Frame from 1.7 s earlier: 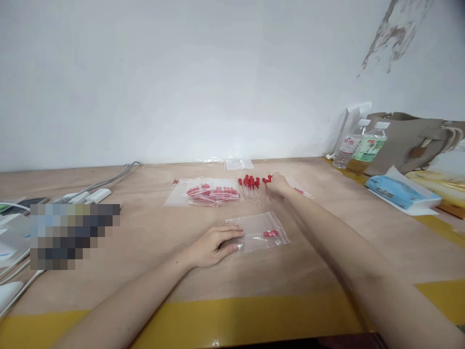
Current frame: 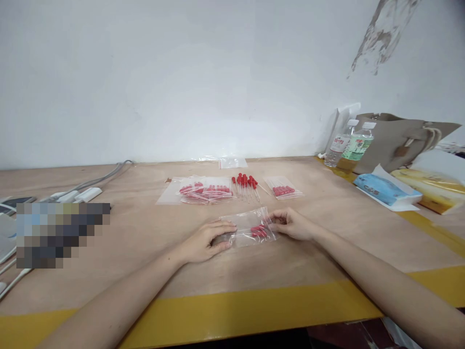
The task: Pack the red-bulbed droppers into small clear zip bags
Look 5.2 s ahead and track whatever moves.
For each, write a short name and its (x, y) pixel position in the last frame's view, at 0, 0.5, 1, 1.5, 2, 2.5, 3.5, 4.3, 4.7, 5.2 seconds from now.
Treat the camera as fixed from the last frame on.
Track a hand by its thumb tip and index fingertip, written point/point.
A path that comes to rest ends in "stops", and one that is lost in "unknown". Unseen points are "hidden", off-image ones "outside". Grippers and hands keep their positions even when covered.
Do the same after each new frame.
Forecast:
red-bulbed dropper: hidden hidden (274, 182) (261, 190) (278, 193) (266, 218) (250, 227) (250, 227) (250, 227) hidden
red-bulbed dropper: hidden hidden (260, 190) (260, 190) (260, 190) (260, 190) (260, 190) (278, 188) (272, 209) (253, 221)
right hand: (267, 227)/(261, 223) (261, 187)/(263, 183) (273, 183)/(275, 177) (262, 184)/(267, 186) (279, 180)/(280, 180) (273, 211)/(278, 209) (270, 208)/(265, 207) (278, 182)/(280, 175) (278, 204)/(283, 201) (263, 219)/(262, 218)

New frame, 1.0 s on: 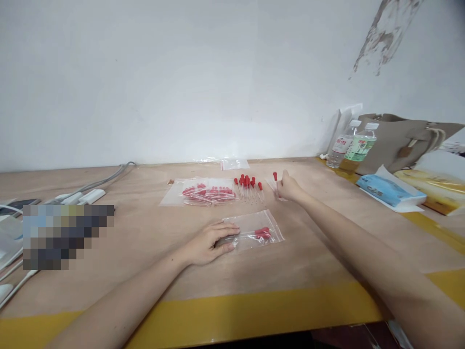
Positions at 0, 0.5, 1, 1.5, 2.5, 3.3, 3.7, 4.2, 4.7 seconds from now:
red-bulbed dropper: (277, 183) (264, 192) (280, 195) (269, 220) (253, 229) (253, 229) (253, 229) hidden hidden
red-bulbed dropper: (261, 191) (261, 191) (261, 191) (261, 191) (261, 191) (281, 189) (275, 211) (256, 223) (251, 226)
left hand: (233, 247)/(243, 232) (233, 246)/(243, 232) (233, 247)/(243, 232) (233, 247)/(241, 224) (234, 247)/(243, 229) (232, 244)/(239, 234) (233, 246)/(240, 224) (234, 245)/(241, 223) (234, 246)/(242, 228)
right hand: (275, 185)/(277, 179) (265, 185)/(269, 187) (281, 182)/(283, 181) (276, 212)/(281, 210) (273, 210)/(268, 209) (280, 184)/(283, 176) (281, 205)/(286, 202) (266, 220)/(265, 219) (270, 209)/(267, 209)

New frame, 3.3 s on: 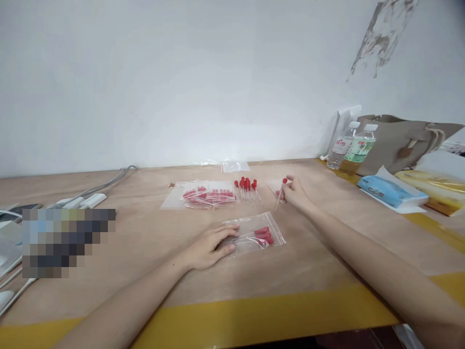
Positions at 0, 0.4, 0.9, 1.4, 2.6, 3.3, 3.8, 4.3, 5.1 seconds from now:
small clear zip bag: (257, 233) (257, 233) (254, 231) (255, 232) (256, 233) (255, 230) (255, 232) (255, 230) (280, 182)
red-bulbed dropper: (281, 191) (276, 213) (257, 225) (252, 228) (252, 228) hidden hidden hidden hidden
red-bulbed dropper: hidden hidden hidden hidden (281, 205) (259, 221) (254, 224) (250, 224) hidden
left hand: (234, 247)/(240, 237) (235, 249)/(241, 227) (235, 248)/(243, 226) (235, 250)/(243, 231) (234, 250)/(242, 230) (236, 249)/(242, 226) (235, 248)/(242, 226) (235, 248)/(242, 228) (209, 213)/(204, 198)
right hand: (281, 186)/(283, 178) (282, 207)/(287, 204) (267, 223)/(266, 221) (271, 211)/(268, 211) (283, 200)/(290, 195) (268, 219)/(270, 215) (264, 219)/(265, 218) (268, 212)/(264, 216) (288, 178)/(283, 180)

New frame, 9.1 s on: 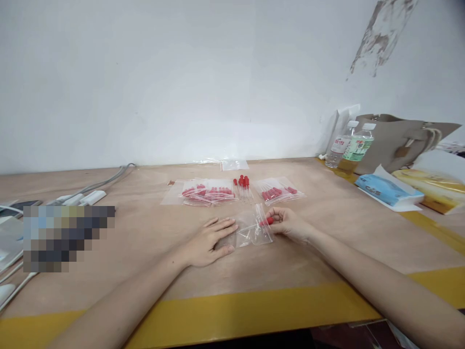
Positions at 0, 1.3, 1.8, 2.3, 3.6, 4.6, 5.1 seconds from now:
red-bulbed dropper: (262, 224) (271, 225) (266, 225) (267, 227) (256, 225) (252, 230) (252, 230)
right hand: (264, 230)/(268, 221) (268, 233)/(271, 224) (265, 230)/(266, 228) (259, 231)/(262, 232) (263, 224)/(272, 216) (273, 204)/(268, 201) (252, 185)/(254, 183)

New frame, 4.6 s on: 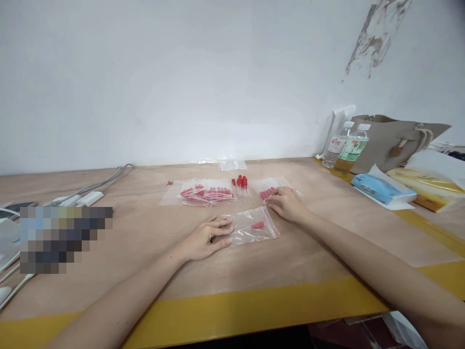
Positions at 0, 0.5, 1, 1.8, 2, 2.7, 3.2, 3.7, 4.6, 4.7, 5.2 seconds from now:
red-bulbed dropper: hidden hidden (255, 183) (277, 210) (270, 213) (250, 227) (250, 227) (250, 227) hidden hidden hidden
red-bulbed dropper: hidden hidden (249, 192) (267, 193) (267, 193) (267, 193) (266, 190) (289, 202) (254, 218) (251, 218) (246, 220)
right hand: (271, 204)/(266, 201) (250, 185)/(252, 183) (254, 182)/(257, 175) (274, 206)/(284, 199) (273, 208)/(280, 204) (269, 219)/(263, 218) (269, 186)/(272, 188) (299, 196)/(302, 197) (260, 215)/(262, 216) (262, 217)/(261, 216) (257, 191)/(256, 192)

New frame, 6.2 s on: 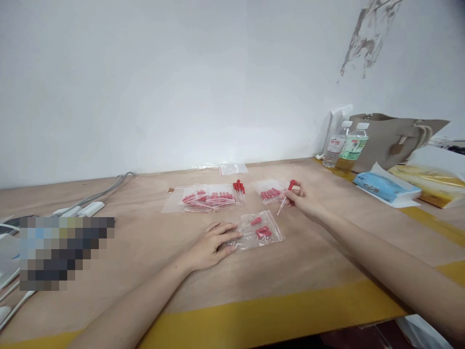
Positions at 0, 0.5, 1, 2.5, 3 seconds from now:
red-bulbed dropper: (287, 195) (271, 216) (253, 227) stops
red-bulbed dropper: hidden hidden hidden (284, 205) (273, 215)
right hand: (283, 189)/(288, 185) (275, 210)/(279, 208) (269, 223)/(264, 219) (284, 202)/(290, 196) (277, 211)/(283, 207)

